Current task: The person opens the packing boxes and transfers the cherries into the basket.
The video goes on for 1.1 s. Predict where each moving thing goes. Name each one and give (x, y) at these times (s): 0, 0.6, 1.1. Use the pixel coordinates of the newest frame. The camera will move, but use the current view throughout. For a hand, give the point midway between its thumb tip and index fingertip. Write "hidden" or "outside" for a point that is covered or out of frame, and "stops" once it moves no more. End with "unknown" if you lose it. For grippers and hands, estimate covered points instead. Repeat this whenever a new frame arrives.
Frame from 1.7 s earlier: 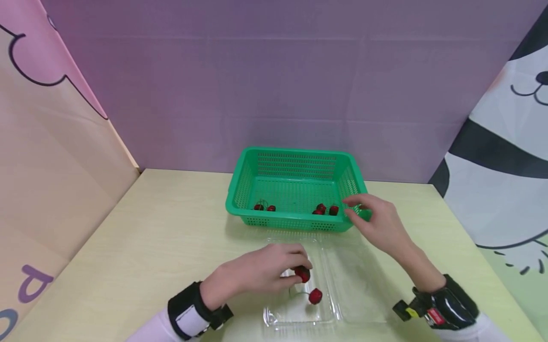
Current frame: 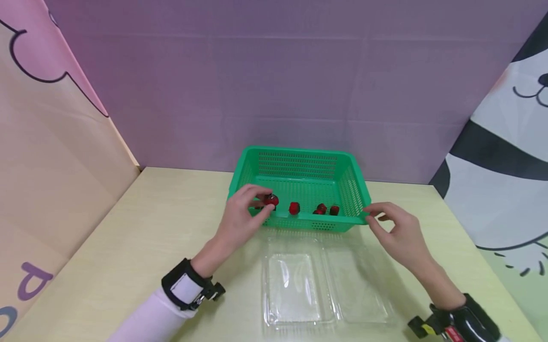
pair of red cherries: (283, 205) (269, 191) (264, 192)
left hand: (274, 200) (261, 190) (256, 188)

